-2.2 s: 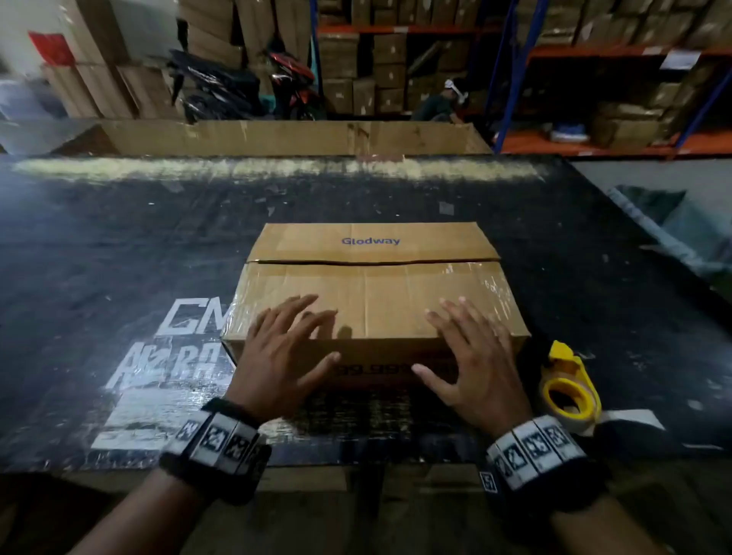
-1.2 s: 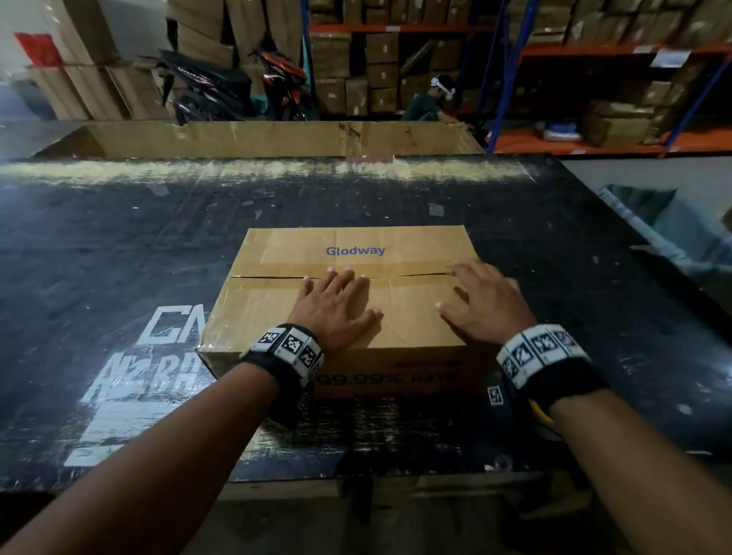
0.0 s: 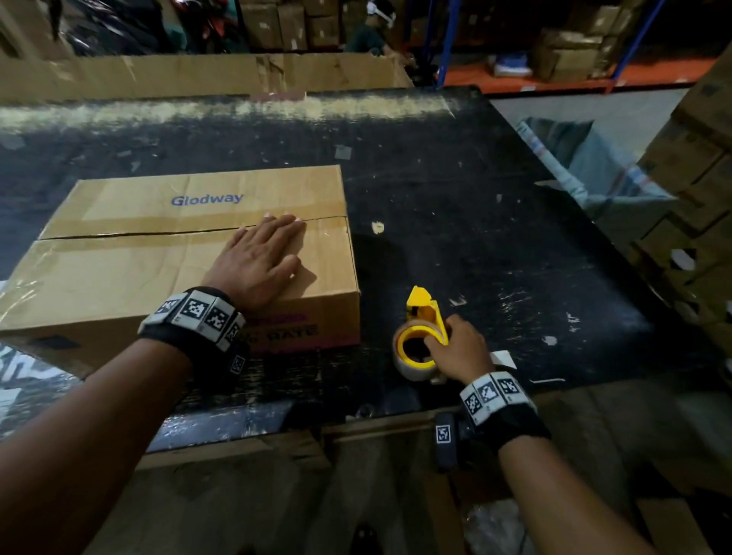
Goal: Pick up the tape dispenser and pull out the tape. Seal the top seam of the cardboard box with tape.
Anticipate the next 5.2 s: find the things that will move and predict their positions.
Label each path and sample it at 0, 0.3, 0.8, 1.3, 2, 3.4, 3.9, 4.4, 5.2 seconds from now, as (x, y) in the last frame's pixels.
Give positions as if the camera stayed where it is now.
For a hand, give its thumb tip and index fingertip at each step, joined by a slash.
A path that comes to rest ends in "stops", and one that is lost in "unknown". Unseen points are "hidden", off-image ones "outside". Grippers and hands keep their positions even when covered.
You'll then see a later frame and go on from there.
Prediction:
Glodway cardboard box: (192, 261) (185, 255) (185, 256) (173, 252) (149, 249) (149, 249) (149, 249) (149, 249) (115, 249)
yellow tape dispenser: (420, 335) (426, 235) (256, 168) (152, 152) outside outside outside outside outside
left hand: (294, 254)/(299, 219) (293, 253)/(299, 218) (288, 260)/(288, 218) (56, 266)/(77, 227) outside outside outside outside (41, 252)/(48, 216)
right hand: (427, 338)/(440, 337) (437, 241)/(455, 222) (296, 199)/(298, 152) (265, 192)/(249, 140) (96, 220)/(75, 171) (32, 215)/(23, 166) (44, 214)/(31, 167) (35, 210)/(38, 178) (40, 211)/(37, 177)

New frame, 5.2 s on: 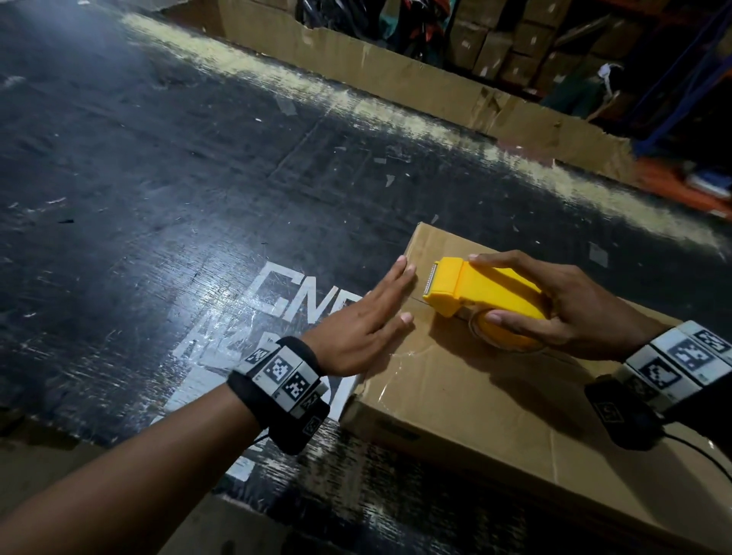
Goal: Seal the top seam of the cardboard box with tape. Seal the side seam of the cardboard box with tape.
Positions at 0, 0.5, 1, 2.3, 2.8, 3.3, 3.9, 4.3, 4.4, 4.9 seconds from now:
Glodway cardboard box: (532, 383) hidden hidden (493, 356) (474, 348) (485, 361) (464, 360) stops
yellow tape dispenser: (492, 300) hidden hidden outside outside outside outside outside outside outside

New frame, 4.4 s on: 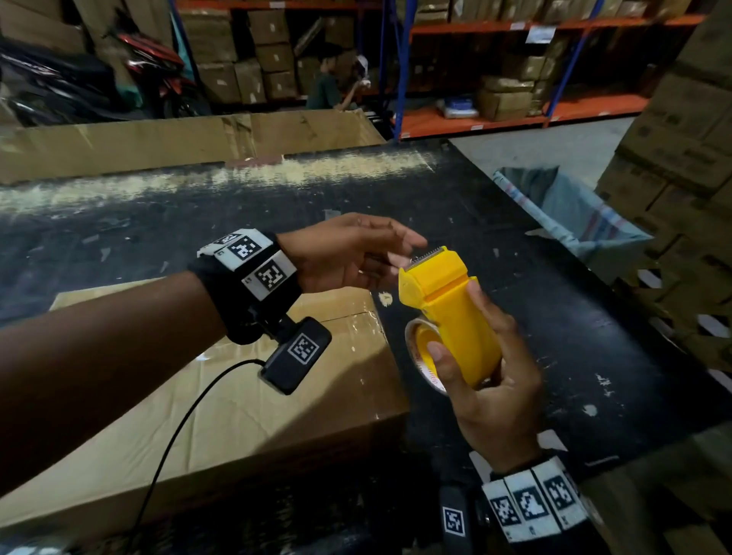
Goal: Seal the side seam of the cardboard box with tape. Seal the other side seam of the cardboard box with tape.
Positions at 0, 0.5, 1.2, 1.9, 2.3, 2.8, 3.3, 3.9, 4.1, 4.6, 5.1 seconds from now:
Glodway cardboard box: (217, 395) (217, 395) (217, 395) (217, 395) (205, 377) (210, 371) (202, 373) (176, 404) (189, 394) (204, 375) (204, 375)
yellow tape dispenser: (450, 318) (396, 359) (356, 313) (356, 314) (355, 313) (396, 455) (397, 543) outside outside outside outside
left hand: (403, 246)/(422, 247) (325, 195)/(339, 181) (336, 230)/(345, 224) (343, 237)/(353, 217) (342, 265)/(355, 244) (348, 270)/(358, 243) (350, 269)/(360, 242) (389, 390)/(425, 343) (388, 430)/(432, 394) outside/(467, 540) outside/(304, 522)
right hand: (439, 347)/(480, 289) (364, 386)/(415, 314) (328, 325)/(374, 278) (329, 324)/(371, 279) (329, 321)/(369, 279) (351, 475)/(408, 406) (381, 550)/(424, 476) outside/(467, 517) outside/(495, 537) outside outside

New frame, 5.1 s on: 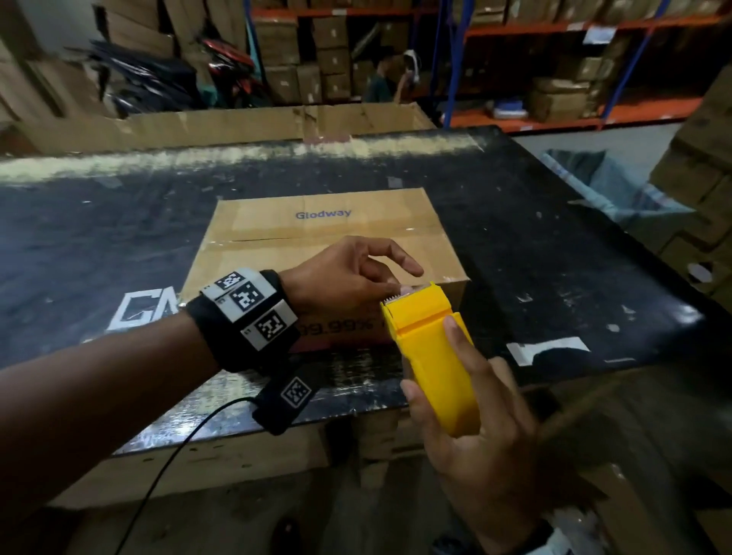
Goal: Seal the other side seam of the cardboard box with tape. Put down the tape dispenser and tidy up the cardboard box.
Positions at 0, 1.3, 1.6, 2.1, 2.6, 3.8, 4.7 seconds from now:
yellow tape dispenser: (432, 357) (171, 235) (172, 238) (178, 307) (184, 383) (469, 371) (487, 312)
left hand: (407, 291)/(415, 278) (244, 202)/(253, 196) (224, 186)/(238, 181) (230, 216)/(251, 208) (229, 215)/(251, 209) (365, 298)/(378, 260) (372, 283)/(373, 253)
right hand: (404, 391)/(449, 323) (137, 241)/(178, 202) (137, 241)/(182, 206) unknown

